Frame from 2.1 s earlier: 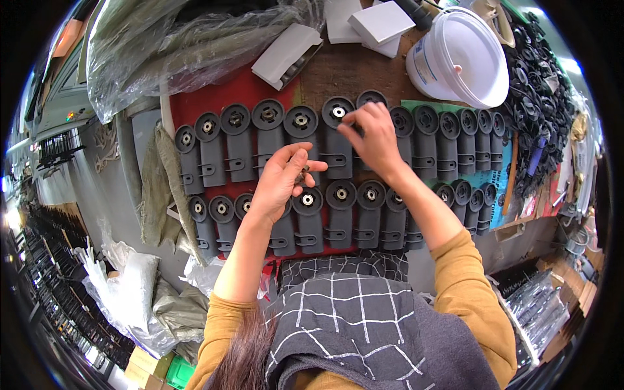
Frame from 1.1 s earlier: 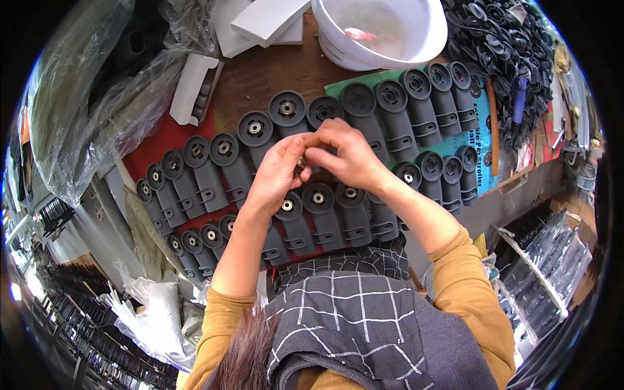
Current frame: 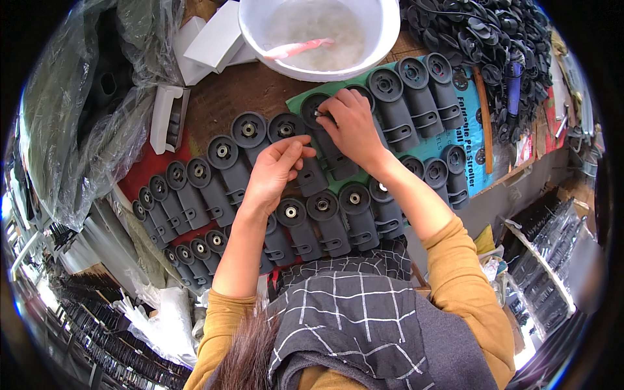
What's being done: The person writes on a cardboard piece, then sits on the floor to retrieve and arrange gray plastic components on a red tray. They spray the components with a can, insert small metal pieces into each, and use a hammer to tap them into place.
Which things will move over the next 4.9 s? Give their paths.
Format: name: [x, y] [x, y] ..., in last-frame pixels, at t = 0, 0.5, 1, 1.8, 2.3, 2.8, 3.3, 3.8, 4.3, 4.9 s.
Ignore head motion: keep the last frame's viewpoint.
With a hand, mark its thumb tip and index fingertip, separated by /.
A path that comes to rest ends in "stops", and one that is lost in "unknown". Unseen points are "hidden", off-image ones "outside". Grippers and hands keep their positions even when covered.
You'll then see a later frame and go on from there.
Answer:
stack of metal bearings: hidden hidden hidden [166, 122] [187, 152] [204, 271] [179, 299] [199, 299] [277, 272] [326, 235]
handful of small metal bearings: hidden [304, 155] [341, 132] hidden hidden hidden hidden hidden hidden hidden
left hand: [299, 141]/[308, 139] [306, 127]/[312, 125] [334, 128]/[329, 116] [152, 127]/[145, 120] [160, 163]/[156, 154] [139, 277]/[144, 268] [164, 288]/[171, 287] [188, 298]/[187, 290] [276, 270]/[281, 264] [333, 226]/[335, 220]
right hand: [321, 120]/[324, 114] [350, 113]/[355, 107] [349, 138]/[353, 126] [192, 123]/[193, 119] [186, 165]/[185, 149] [202, 284]/[205, 277] [180, 317]/[175, 306] [179, 303]/[172, 296] [339, 252]/[342, 246] [383, 206]/[390, 202]

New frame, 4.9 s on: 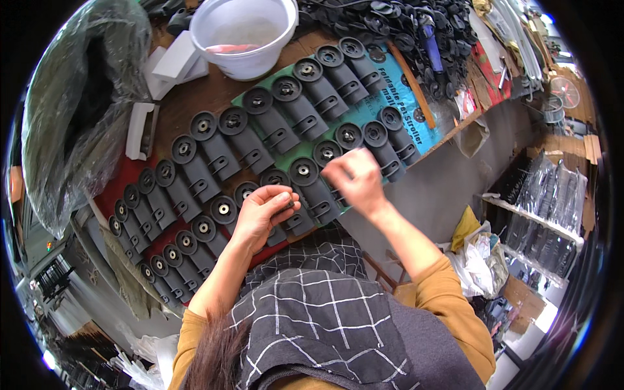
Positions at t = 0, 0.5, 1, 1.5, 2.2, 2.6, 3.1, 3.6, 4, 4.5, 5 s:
wooden-handled hammer: [410, 80] [410, 80] [410, 80] [410, 80] [410, 80] [410, 80] [412, 79] [412, 78] [423, 71] [448, 131] [412, 120]
stack of metal bearings: [284, 207] [323, 178] [320, 175] [333, 170] [301, 147] [299, 135] [230, 140] [130, 139] hidden hidden hidden
small metal bearing: hidden [334, 170] [375, 135] stops
left hand: [286, 193]/[289, 191] [327, 165]/[326, 166] [326, 155]/[325, 158] [341, 147]/[342, 153] [307, 122]/[307, 123] [296, 111]/[303, 114] [224, 124]/[227, 118] [112, 129]/[119, 129] [156, 148]/[158, 144] [381, 197]/[375, 184] [401, 151]/[398, 134]
right hand: [329, 167]/[335, 162] [334, 177]/[341, 170] [375, 139]/[378, 135] [381, 134]/[383, 133] [332, 77]/[338, 74] [316, 109]/[320, 103] [354, 54]/[359, 51] [409, 80]/[414, 68] [410, 54]/[414, 60] [437, 103]/[431, 103] [405, 122]/[410, 117]

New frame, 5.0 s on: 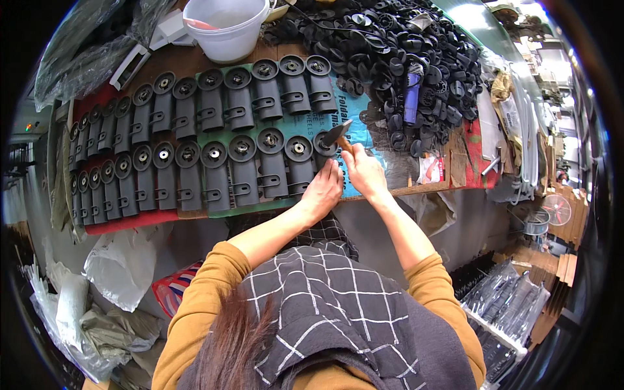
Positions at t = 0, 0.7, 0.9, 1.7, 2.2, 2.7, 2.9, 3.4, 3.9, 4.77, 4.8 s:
wooden-handled hammer: [349, 151] [365, 152] [351, 150] [335, 152] [363, 155] [308, 137] [285, 140] [293, 149] [289, 140] [226, 157] [225, 155]
gray plastic wheel housing: [327, 156] [327, 159] [328, 159] [344, 153] stops
left hand: [333, 186]/[336, 167] [332, 184]/[336, 168] [333, 184]/[337, 167] [307, 190]/[308, 170] [316, 196]/[322, 164] [279, 188]/[281, 165] [280, 187]/[282, 166] [283, 187]/[283, 167] [270, 191]/[270, 166] [229, 198]/[223, 172] [229, 197]/[223, 172]
right hand: [343, 153]/[353, 153] [348, 149]/[356, 148] [344, 150]/[354, 148] [323, 153]/[333, 149] [354, 141]/[361, 145] [304, 139]/[312, 135] [285, 144]/[299, 140] [296, 145]/[309, 142] [283, 143]/[297, 139] [231, 161]/[244, 151] [231, 158]/[244, 150]

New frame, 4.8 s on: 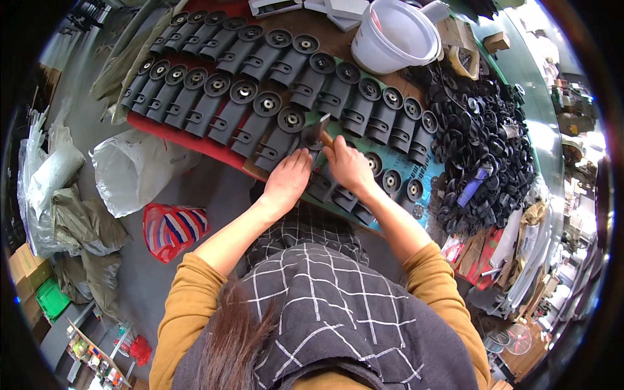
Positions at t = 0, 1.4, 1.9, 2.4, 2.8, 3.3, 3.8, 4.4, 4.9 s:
wooden-handled hammer: [330, 144] [299, 114] [259, 96] [259, 91] [239, 86] [210, 69] [187, 65] [159, 71] [164, 56]
left hand: [299, 178]/[309, 154] [255, 148]/[263, 128] [233, 136]/[240, 115] [219, 143]/[229, 111] [203, 133]/[214, 106] [186, 131]/[195, 101] [156, 121]/[163, 92] [138, 109]/[147, 88] [140, 105]/[146, 77]
right hand: [327, 148]/[340, 149] [287, 110]/[303, 115] [256, 100]/[271, 100] [249, 97]/[264, 100] [227, 89]/[242, 94] [199, 75]/[214, 78] [178, 73]/[192, 72] [156, 75]/[168, 72] [159, 59]/[172, 56]

